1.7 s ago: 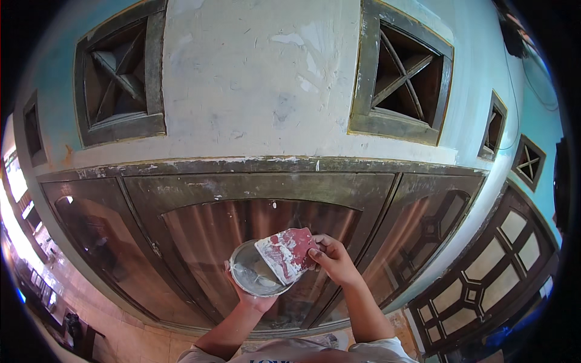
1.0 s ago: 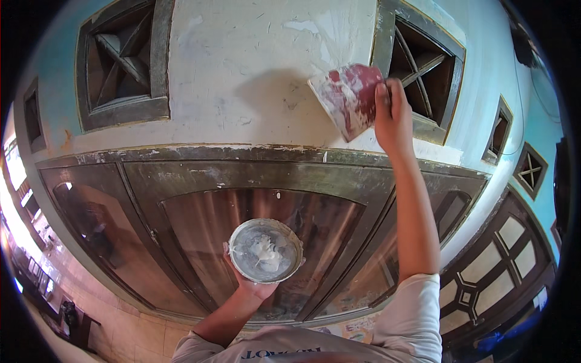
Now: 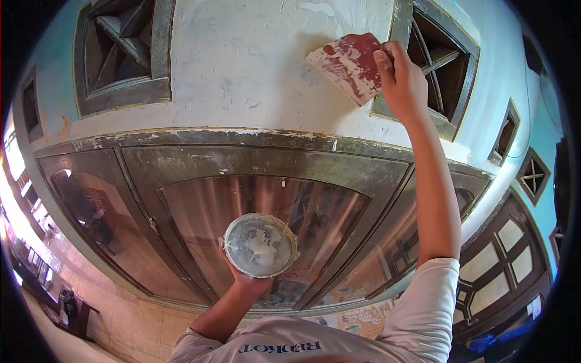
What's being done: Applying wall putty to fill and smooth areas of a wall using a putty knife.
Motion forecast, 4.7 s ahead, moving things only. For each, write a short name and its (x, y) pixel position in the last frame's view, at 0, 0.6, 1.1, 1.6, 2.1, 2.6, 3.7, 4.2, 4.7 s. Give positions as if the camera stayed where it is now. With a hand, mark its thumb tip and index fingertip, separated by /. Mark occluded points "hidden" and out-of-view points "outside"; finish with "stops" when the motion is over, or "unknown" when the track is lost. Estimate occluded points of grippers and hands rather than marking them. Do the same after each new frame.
red putty scraper: (348, 66) (319, 78) (323, 76) (371, 85) (304, 253) (308, 252) (285, 272) (284, 254) (298, 256)
round tub of white putty: (260, 245) (260, 246) (257, 254) (251, 271) (272, 279) (276, 265) (247, 257) (243, 260) (251, 261)
left hand: (221, 240)/(253, 223) (219, 242)/(254, 225) (215, 249)/(251, 231) (210, 265)/(243, 249) (233, 270)/(269, 254) (235, 259)/(273, 236) (205, 253)/(242, 234) (200, 258)/(235, 235) (210, 253)/(246, 238)
right hand: (374, 51)/(380, 48) (345, 64)/(354, 58) (342, 67)/(352, 60) (396, 79)/(403, 77) (329, 249)/(331, 248) (328, 252)/(329, 243) (315, 280)/(302, 272) (312, 274)/(301, 262) (319, 265)/(321, 258)

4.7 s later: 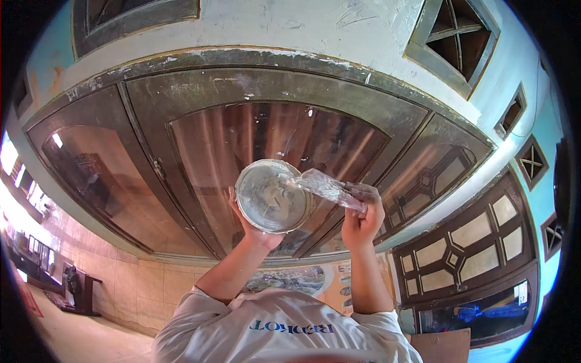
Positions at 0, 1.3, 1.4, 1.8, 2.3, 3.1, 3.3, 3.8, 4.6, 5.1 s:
red putty scraper: (327, 189) (322, 178) (322, 178) (327, 168) (326, 173) (377, 125) (421, 51) outside outside hidden
round tub of white putty: (273, 196) (276, 202) (276, 201) (279, 200) (288, 200) (307, 179) (300, 182) (282, 184) (275, 183) (276, 182)
left hand: (228, 190)/(266, 171) (234, 195)/(268, 178) (233, 193)/(269, 176) (236, 191)/(273, 173) (243, 194)/(279, 175) (256, 177)/(302, 153) (253, 177)/(296, 155) (232, 181)/(275, 155) (222, 179)/(271, 153) (232, 177)/(274, 157)
right hand: (348, 198)/(351, 191) (339, 190)/(343, 191) (339, 192)/(344, 193) (342, 185)/(347, 184) (346, 182)/(353, 184) (396, 138)/(392, 132) (438, 71)/(435, 67) unknown

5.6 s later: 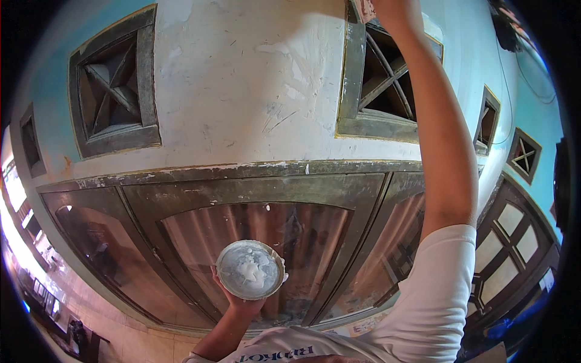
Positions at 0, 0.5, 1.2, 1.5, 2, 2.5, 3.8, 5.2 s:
red putty scraper: (365, 9) (359, 7) (380, 8) (380, 12) (381, 12) (370, 12) (424, 19) (378, 15)
round tub of white putty: (250, 270) (246, 272) (248, 275) (248, 274) (252, 273) (254, 273) (260, 278) (252, 278)
left hand: (213, 268)/(248, 250) (208, 271)/(243, 251) (212, 272)/(249, 253) (210, 272)/(246, 252) (216, 269)/(251, 251) (218, 270)/(252, 254) (225, 273)/(259, 258) (222, 278)/(242, 262)
right hand: outside outside (398, 5)/(394, 9) (397, 9)/(395, 13) (401, 8)/(396, 13) (392, 5)/(390, 10) (436, 14)/(439, 15) (384, 26)/(382, 6)

